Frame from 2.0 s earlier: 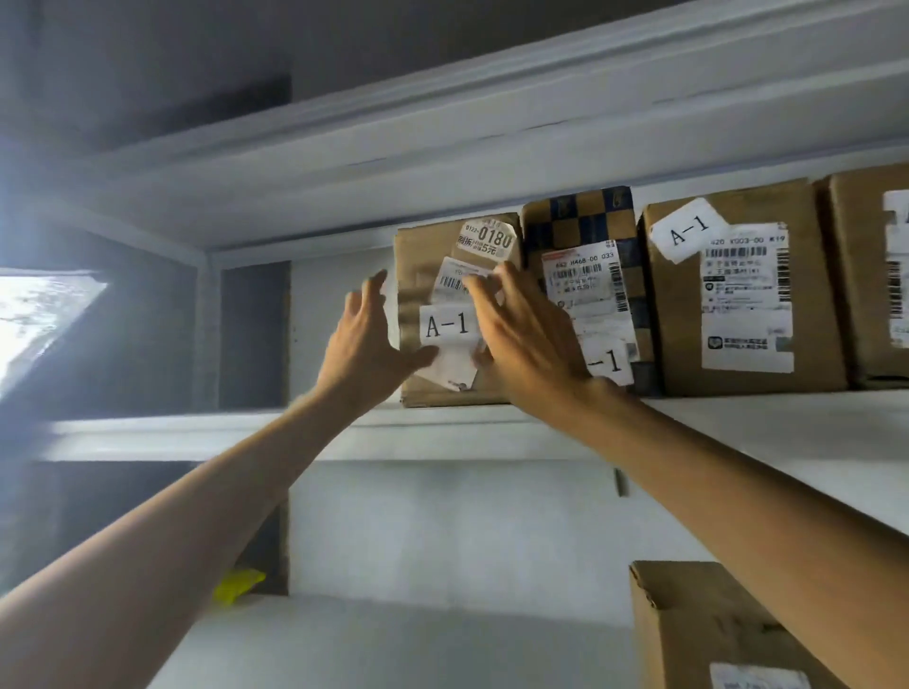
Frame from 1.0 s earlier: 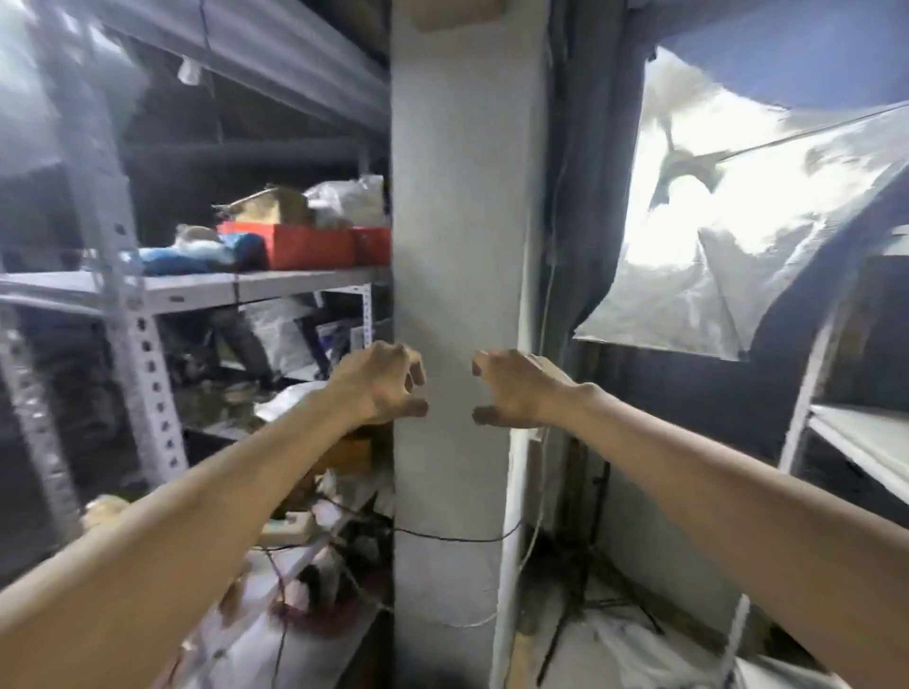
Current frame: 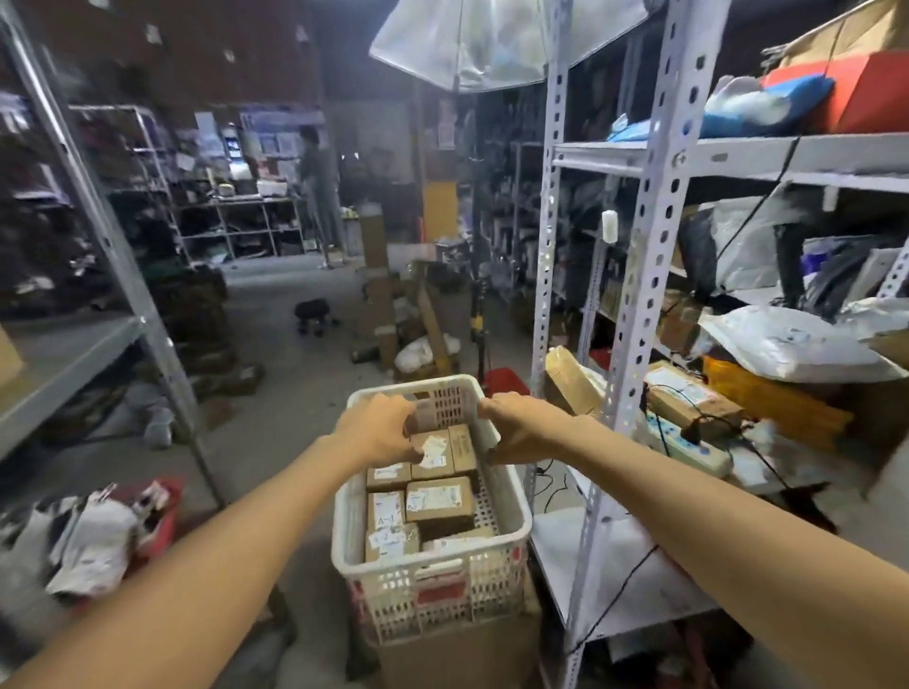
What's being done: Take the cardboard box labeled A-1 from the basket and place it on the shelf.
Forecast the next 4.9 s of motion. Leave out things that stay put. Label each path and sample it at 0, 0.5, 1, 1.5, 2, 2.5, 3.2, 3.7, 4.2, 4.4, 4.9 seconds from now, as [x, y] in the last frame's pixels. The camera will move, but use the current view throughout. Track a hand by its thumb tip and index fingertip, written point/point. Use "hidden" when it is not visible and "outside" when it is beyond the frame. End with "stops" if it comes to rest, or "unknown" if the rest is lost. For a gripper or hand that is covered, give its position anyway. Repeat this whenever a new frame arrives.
plain brown A-1 cardboard box: [459, 540] [459, 540] [459, 540] [459, 540] [462, 550] [462, 538] [442, 484] [405, 408] [387, 386] [395, 396] [483, 465]
left hand: [429, 452]/[418, 427] [384, 437]/[381, 422] [408, 452]/[404, 444] [430, 516]/[425, 509] [449, 541]/[444, 521] [452, 541]/[444, 521] [428, 472]/[422, 463] [391, 410]/[374, 391] [378, 404]/[356, 362] [383, 415]/[365, 368] [461, 493]/[454, 411]
right hand: [484, 454]/[473, 422] [425, 427]/[429, 408] [440, 450]/[441, 438] [464, 508]/[469, 507] [471, 556]/[507, 548] [473, 538]/[488, 536] [451, 485]/[476, 483] [414, 422]/[425, 389] [389, 405]/[420, 362] [398, 418]/[425, 368] [477, 499]/[530, 430]

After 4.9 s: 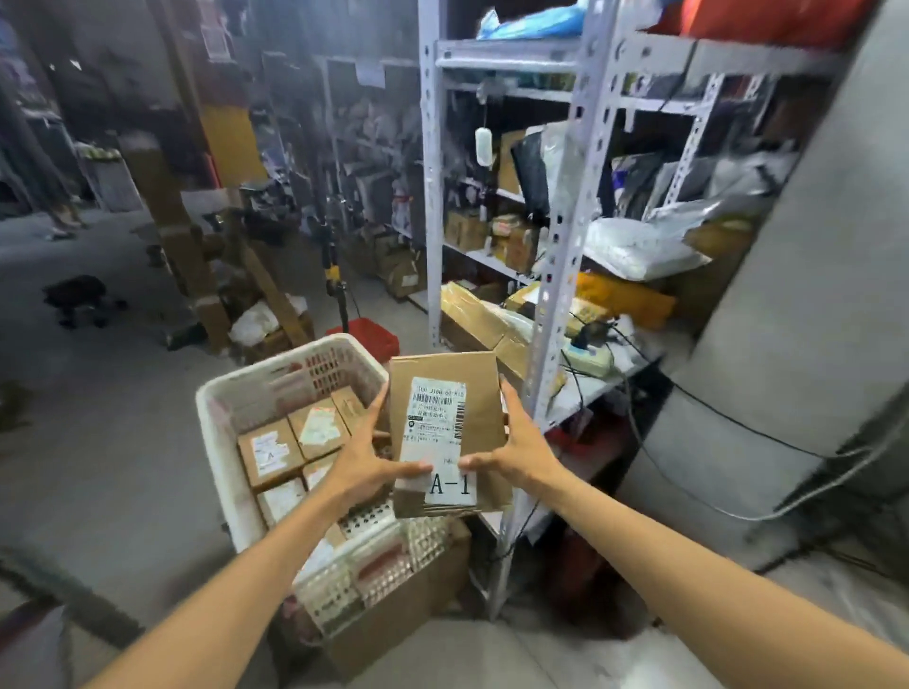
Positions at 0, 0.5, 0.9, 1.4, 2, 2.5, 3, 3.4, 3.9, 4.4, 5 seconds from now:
plain brown A-1 cardboard box: [447, 432] [765, 486] outside hidden hidden hidden hidden hidden hidden hidden hidden
left hand: [434, 471]/[391, 382] [738, 530]/[690, 405] outside unknown
right hand: [455, 471]/[485, 380] [762, 535]/[847, 442] outside unknown

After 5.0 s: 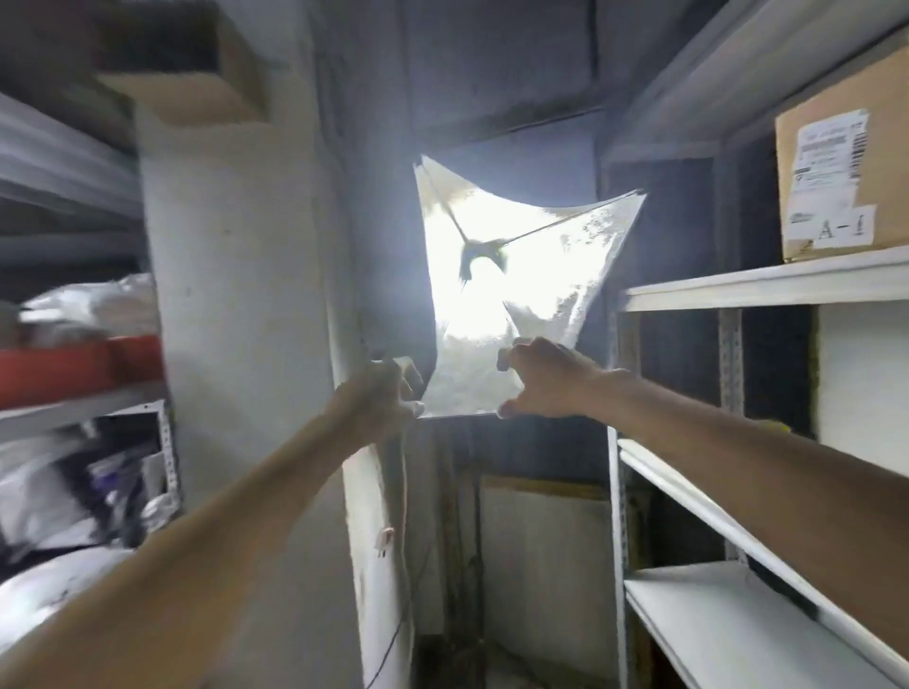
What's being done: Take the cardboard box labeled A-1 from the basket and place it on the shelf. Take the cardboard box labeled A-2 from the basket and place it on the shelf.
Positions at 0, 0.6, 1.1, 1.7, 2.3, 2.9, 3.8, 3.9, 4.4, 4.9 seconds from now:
left hand: [420, 408]/[416, 393] outside unknown
right hand: [489, 407]/[497, 366] outside unknown

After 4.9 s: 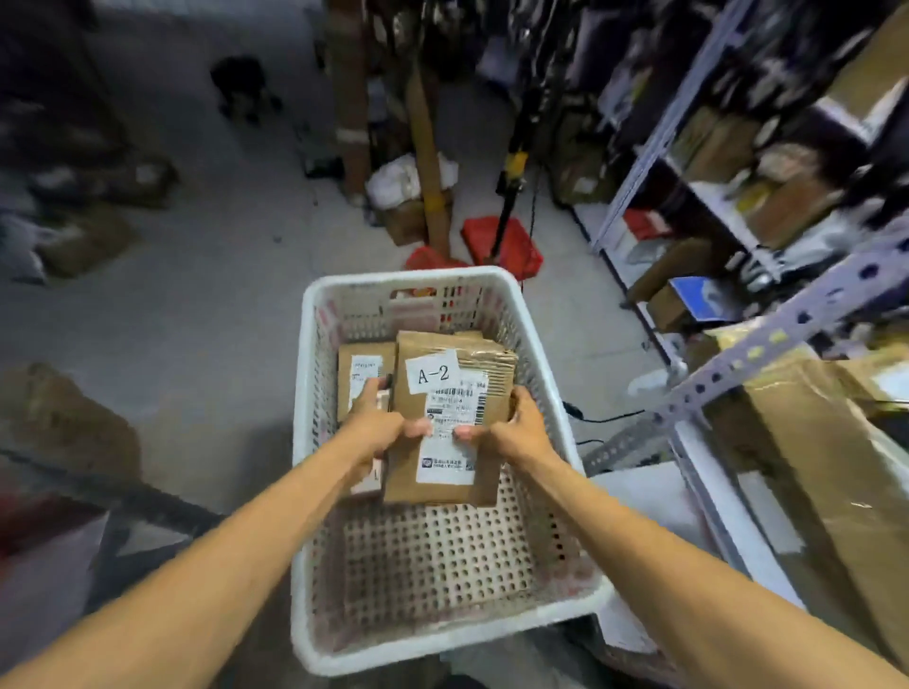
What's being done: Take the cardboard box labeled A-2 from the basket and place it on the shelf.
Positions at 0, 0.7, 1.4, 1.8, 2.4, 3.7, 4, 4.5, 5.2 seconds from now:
A-2 cardboard box with taped top: [449, 419] [559, 581] hidden hidden hidden hidden hidden hidden hidden
left hand: [428, 431]/[401, 385] [532, 627]/[493, 443] unknown
right hand: [455, 435]/[490, 393] [564, 635]/[641, 529] unknown

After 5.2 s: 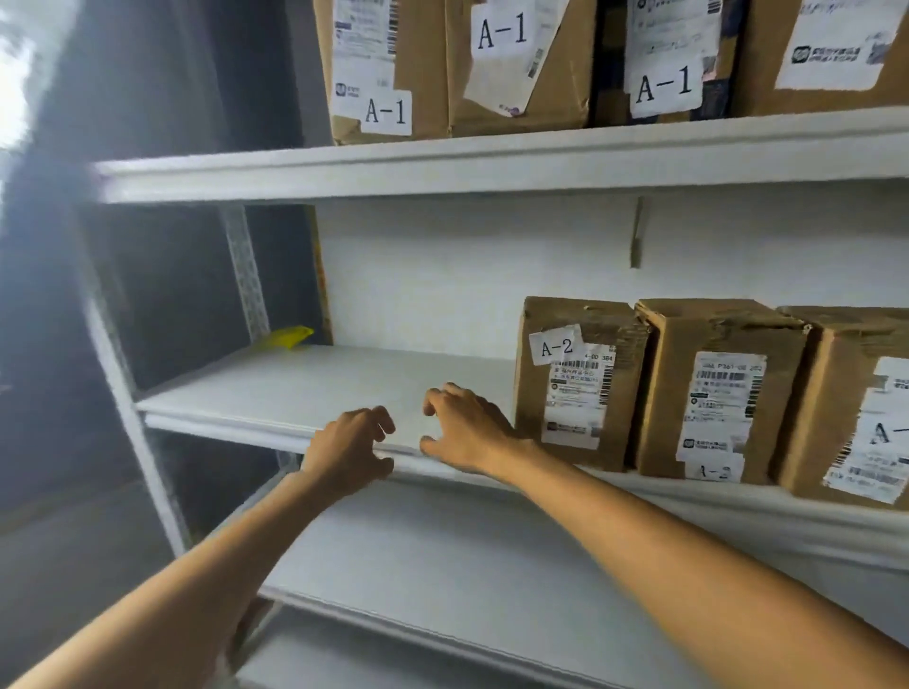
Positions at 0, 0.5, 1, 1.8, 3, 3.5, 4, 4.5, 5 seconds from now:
left hand: [391, 456]/[393, 426] outside unknown
right hand: [419, 440]/[428, 412] outside/[131, 673] unknown

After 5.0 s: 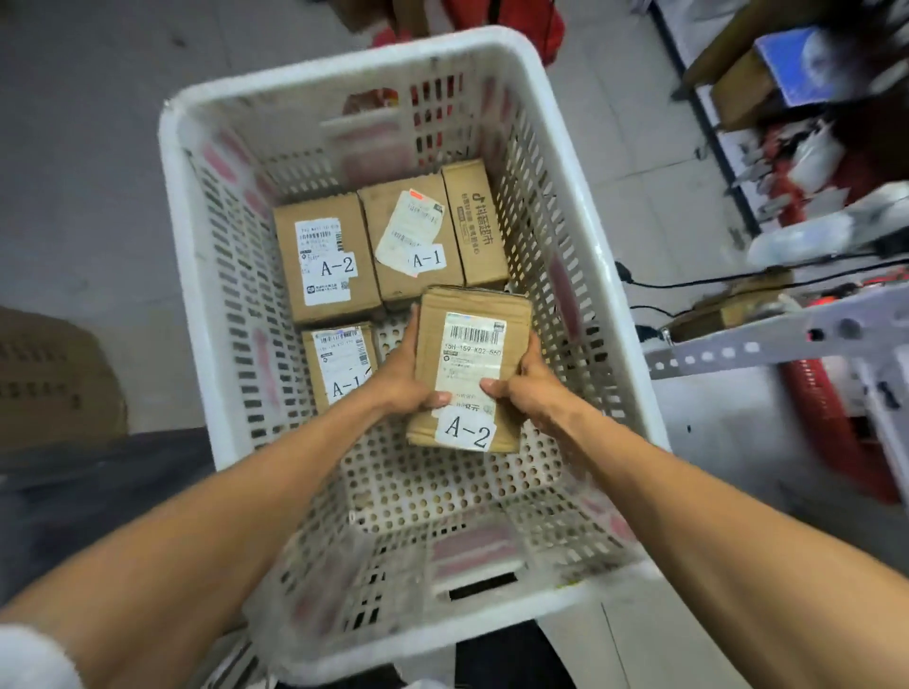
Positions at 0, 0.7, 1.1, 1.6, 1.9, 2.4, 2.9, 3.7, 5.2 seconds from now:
worn A-2 cardboard box with barcode label: [470, 369] [446, 587] hidden hidden hidden hidden hidden hidden hidden

